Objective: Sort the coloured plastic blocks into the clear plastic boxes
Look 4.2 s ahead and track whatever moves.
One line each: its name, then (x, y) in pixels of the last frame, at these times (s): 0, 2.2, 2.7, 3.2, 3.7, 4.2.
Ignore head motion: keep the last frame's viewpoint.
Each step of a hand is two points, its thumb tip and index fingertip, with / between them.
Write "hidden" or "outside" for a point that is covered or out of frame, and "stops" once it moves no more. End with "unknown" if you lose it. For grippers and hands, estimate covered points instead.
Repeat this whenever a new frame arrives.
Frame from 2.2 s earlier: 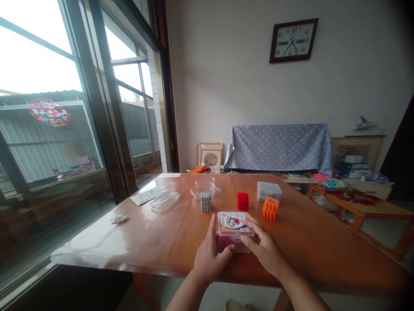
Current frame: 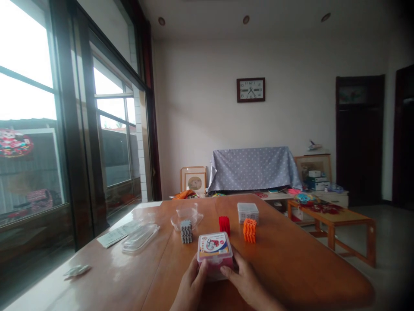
lidded box of pink blocks: (215, 255) (247, 197) stops
right hand: (223, 267)/(221, 243) (253, 192)/(253, 196) unknown

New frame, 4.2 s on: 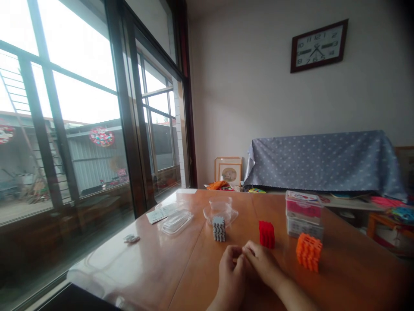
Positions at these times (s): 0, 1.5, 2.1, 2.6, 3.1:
clear open plastic box: (220, 211) (219, 213) (207, 203) (228, 215) (243, 254)
left hand: (243, 256)/(244, 256) (207, 223)/(210, 217) (203, 215)/(204, 214) (213, 236)/(213, 231) (222, 261)/(222, 264)

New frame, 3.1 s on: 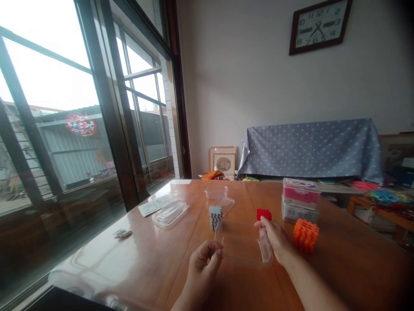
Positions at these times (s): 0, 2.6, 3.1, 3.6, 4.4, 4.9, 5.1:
clear open plastic box: (243, 244) (246, 252) (245, 253) stops
stack of grey blocks: (216, 218) (213, 224) (212, 234) (210, 247) (226, 256) stops
grey toothed block: hidden (212, 217) (210, 226) (207, 236) stops
left hand: (221, 253)/(221, 255) (214, 242)/(210, 214) unknown
right hand: (262, 218)/(257, 227) (255, 221)/(256, 235) (255, 223)/(256, 236) (255, 223)/(256, 235) stops

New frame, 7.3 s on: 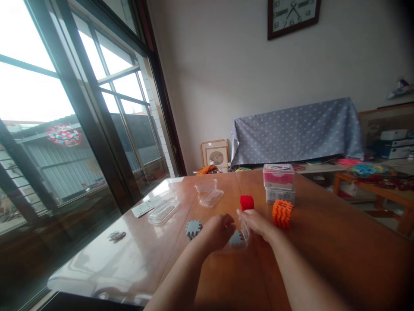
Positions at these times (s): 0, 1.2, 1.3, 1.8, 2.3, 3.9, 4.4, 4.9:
grey toothed block: (193, 226) (195, 221) (208, 219) (232, 234) (235, 236) (237, 237) (237, 237) hidden
grey toothed block: hidden hidden hidden (194, 229) (194, 229) (194, 229) (192, 227) (234, 231)
left hand: (234, 227)/(235, 227) (195, 229)/(194, 215) (207, 228)/(207, 215) (232, 241)/(230, 227) (228, 239)/(229, 241) (195, 227)/(199, 215) (193, 235)/(197, 219) (236, 241)/(235, 227)

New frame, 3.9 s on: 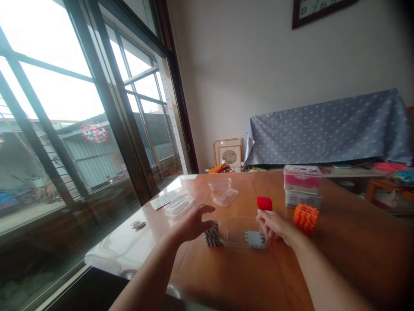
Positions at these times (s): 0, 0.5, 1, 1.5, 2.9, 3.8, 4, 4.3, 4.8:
grey toothed block: (212, 226) (210, 222) (252, 232) (255, 234) (253, 234) hidden hidden hidden hidden
grey toothed block: hidden hidden (210, 225) (210, 225) (238, 224) (253, 232) stops
left hand: (213, 223)/(216, 211) (210, 231)/(214, 216) (254, 242)/(253, 227) (249, 237)/(251, 227) (239, 233)/(240, 220) (253, 237)/(254, 228) (242, 226)/(243, 221) (215, 225)/(216, 217) (209, 234)/(213, 220)

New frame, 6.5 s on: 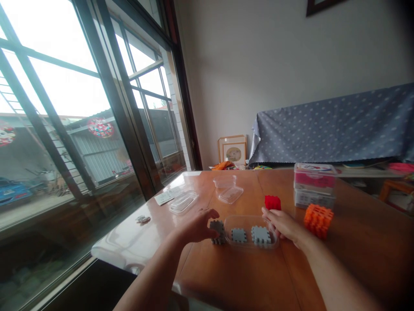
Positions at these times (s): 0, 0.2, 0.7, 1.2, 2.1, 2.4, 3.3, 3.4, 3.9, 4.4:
clear open plastic box: (250, 233) (251, 233) (253, 233) (253, 234) (248, 233) (247, 234) (234, 240) stops
grey toothed block: (217, 226) (217, 226) (236, 223) (242, 232) (237, 236) stops
left hand: (214, 235)/(218, 219) (214, 235)/(218, 219) (238, 230)/(240, 216) (241, 241)/(243, 227) (203, 230)/(205, 227) (205, 244)/(207, 236) (205, 244)/(207, 235) (204, 245)/(207, 236) (205, 245)/(209, 237) (207, 245)/(210, 239)
right hand: (263, 209)/(264, 220) (263, 209)/(264, 221) (263, 208)/(264, 220) (262, 208)/(263, 220) (264, 208)/(267, 217) (265, 210)/(265, 213) (243, 227)/(247, 217) (239, 226)/(242, 215) (217, 241)/(215, 222) (218, 232)/(219, 216)

